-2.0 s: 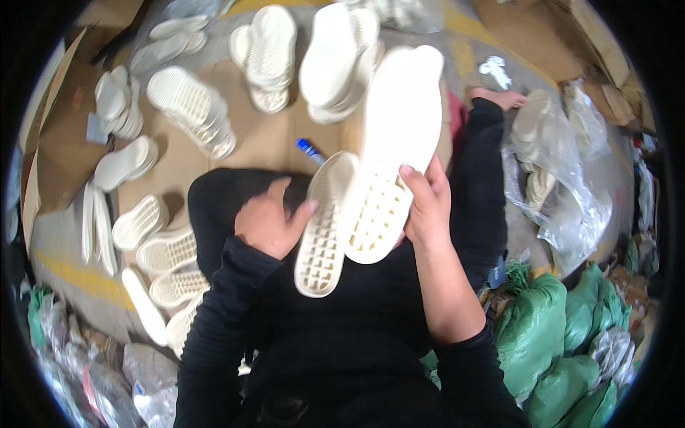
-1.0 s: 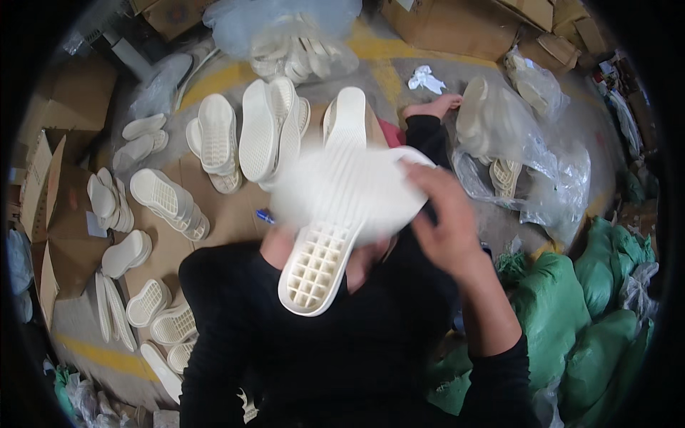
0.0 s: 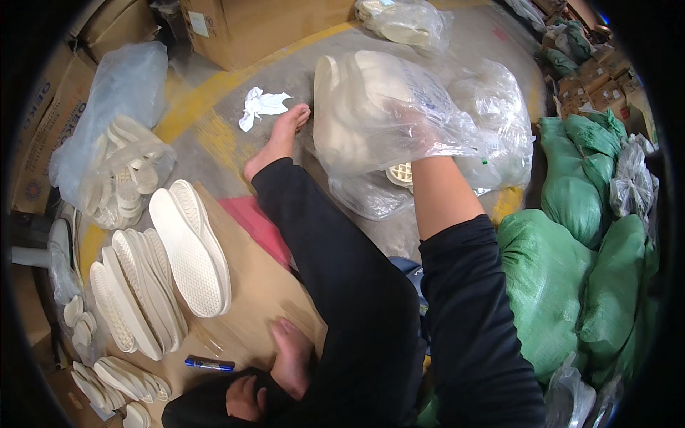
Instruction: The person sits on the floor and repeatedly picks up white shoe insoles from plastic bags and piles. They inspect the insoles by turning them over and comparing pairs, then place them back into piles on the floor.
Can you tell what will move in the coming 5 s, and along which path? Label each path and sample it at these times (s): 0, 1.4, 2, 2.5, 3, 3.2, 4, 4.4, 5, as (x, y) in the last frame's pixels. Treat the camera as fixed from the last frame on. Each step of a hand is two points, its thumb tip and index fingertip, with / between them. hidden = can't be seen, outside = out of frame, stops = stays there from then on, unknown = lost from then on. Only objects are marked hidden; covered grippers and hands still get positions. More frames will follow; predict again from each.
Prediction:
bunch of white shoe soles: hidden (248, 373) (253, 375) (254, 376) (277, 367) (277, 366) (270, 380) (274, 379) (237, 389)
left hand: (258, 384)/(248, 372) (253, 405)/(227, 371) (249, 413)/(227, 385) (249, 414)/(234, 387) (278, 381)/(273, 359) (273, 374)/(281, 359) (267, 396)/(276, 376) (274, 418)/(268, 385) (220, 421)/(230, 399)
right hand: (396, 90)/(397, 97) (296, 407)/(295, 374) (310, 385)/(306, 371) (313, 378)/(307, 366) (294, 347)/(299, 331) (272, 346)/(274, 329) (300, 352)/(295, 330) (301, 381)/(300, 356) (305, 400)/(295, 366)

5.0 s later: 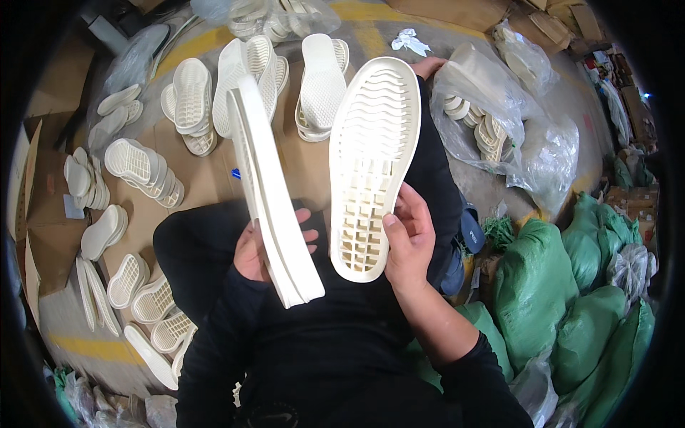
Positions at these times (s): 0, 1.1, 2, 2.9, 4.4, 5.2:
bunch of white shoe soles: (321, 184) (343, 198) (121, 345) hidden hidden hidden
white shoe sole with red mark: hidden hidden hidden hidden (481, 183) (258, 177)
left hand: (261, 220)/(286, 205) (306, 224)/(319, 207) (100, 346)/(112, 332) (180, 351)/(185, 363) (405, 203)/(401, 202) (278, 220)/(279, 184)
right hand: (388, 217)/(396, 184) (373, 221)/(374, 193) (327, 191)/(322, 181) (462, 133)/(458, 132) (460, 231)/(483, 216) (347, 265)/(339, 233)

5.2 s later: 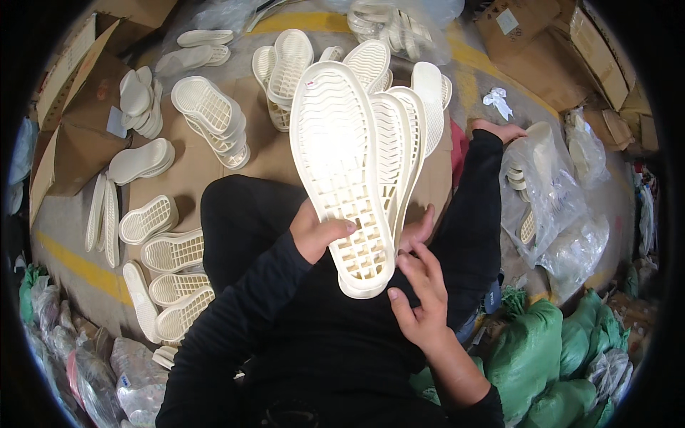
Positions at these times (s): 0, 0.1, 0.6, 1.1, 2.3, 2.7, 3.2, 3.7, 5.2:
white shoe sole with red mark: (342, 177) (344, 177) (359, 203) (390, 242) (330, 156) (359, 178) (366, 190) (360, 193) (366, 169)
white shoe sole: (387, 160) (389, 162) (410, 205) hidden (431, 139) (538, 126) (430, 223) (433, 225) (405, 236)
left hand: (350, 225)/(358, 191) (351, 228)/(359, 190) (355, 237)/(372, 226) (379, 252)/(363, 256) (305, 191)/(312, 155) (344, 195)/(353, 164) (374, 255)/(370, 194) (368, 264)/(367, 199) (367, 184)/(366, 122)
right hand: (393, 288)/(400, 258) (407, 281)/(423, 247) (401, 252)/(408, 230) (411, 204)/(418, 183) (435, 183)/(436, 152) (494, 198)/(518, 167) (440, 216)/(493, 191) (464, 238)/(487, 196) (398, 265)/(421, 233)

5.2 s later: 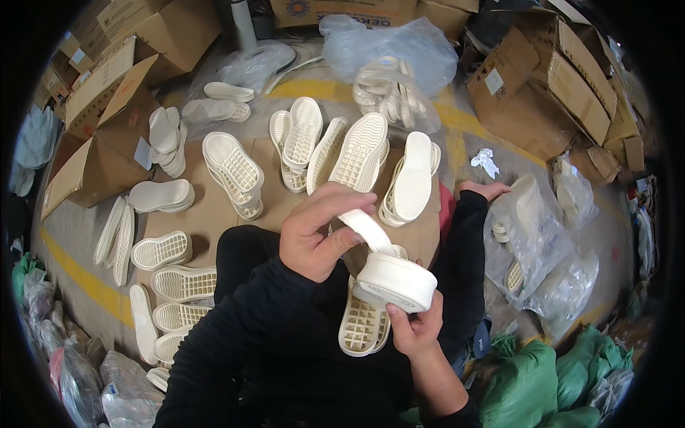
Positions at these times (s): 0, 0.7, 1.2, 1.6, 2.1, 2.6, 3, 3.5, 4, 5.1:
white shoe sole with red mark: (366, 230) (358, 246) (343, 223) (255, 80) (232, 88) stops
white shoe sole: (396, 284) (403, 274) (442, 264) (435, 274) (390, 265) (338, 262) (368, 258) (432, 244) (455, 273) (437, 253)
white shoe sole with red mark: (362, 312) (362, 312) (362, 312) (362, 312) (362, 312) (362, 312) (362, 312) (351, 288) (354, 241) (356, 233)
left hand: (367, 239)/(368, 195) (351, 217)/(356, 177) (326, 230)/(330, 217) (216, 97)/(236, 103) (380, 274)/(382, 255) (315, 268)/(329, 255) (337, 259)/(343, 259) (330, 288)/(326, 287) (338, 264)/(351, 273) (335, 238)/(346, 231)
right hand: (390, 307)/(409, 281) (408, 292)/(418, 264) (465, 268)/(468, 250) (458, 273)/(458, 256) (410, 265)/(414, 249) (405, 270)/(409, 248) (376, 293)/(381, 273) (435, 277)/(443, 258) (453, 277)/(431, 257) (442, 267)/(435, 252)

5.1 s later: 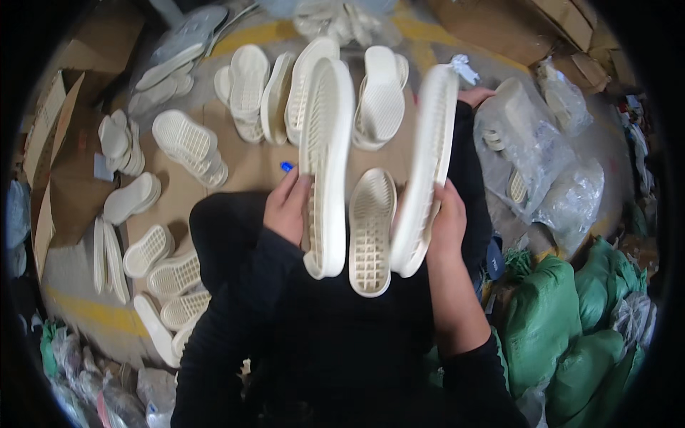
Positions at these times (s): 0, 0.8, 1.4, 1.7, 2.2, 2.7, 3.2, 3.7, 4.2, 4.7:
white shoe sole: (426, 171) (456, 127) (443, 116) (448, 142) (438, 117) (430, 117) (428, 125) (398, 220) (398, 261) (398, 261)
white shoe sole with red mark: (324, 168) (318, 96) (298, 80) (395, 137) (366, 150) (363, 147) (344, 149) (332, 174) (407, 189) (407, 179)
left hand: (303, 180)/(315, 168) (326, 100)/(316, 93) (340, 116)/(296, 99) (328, 165)/(322, 146) (324, 171)/(315, 153) (326, 176)/(319, 159) (338, 206)/(326, 159) (322, 226)/(314, 187) (391, 279)/(385, 213) (435, 238)/(397, 125)
right hand: (435, 186)/(423, 171) (460, 136)/(447, 125) (467, 118)/(449, 113) (455, 144)/(445, 126) (431, 141)/(436, 114) (430, 143)/(435, 117) (436, 152)/(438, 124) (410, 223)/(417, 199) (421, 130)/(401, 134) (419, 137)/(422, 126)

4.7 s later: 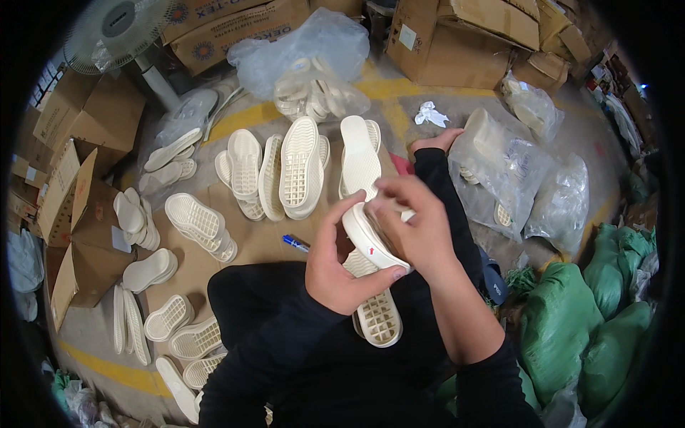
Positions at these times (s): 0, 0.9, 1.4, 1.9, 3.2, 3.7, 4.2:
white shoe sole with red mark: (375, 235) (358, 226) (348, 231) (349, 234) (341, 238) (332, 233) (331, 235)
left hand: (402, 277)/(358, 195) (377, 261)/(321, 210) (377, 256)/(323, 199) (361, 261)/(327, 186) (359, 262)/(315, 196) (358, 259)/(307, 194) (346, 261)/(307, 195)
right hand: (380, 200)/(383, 189) (360, 272)/(358, 254) (369, 254)/(372, 237) (377, 249)/(382, 238) (373, 247)/(373, 239) (363, 247)/(361, 238) (368, 241)/(369, 231)

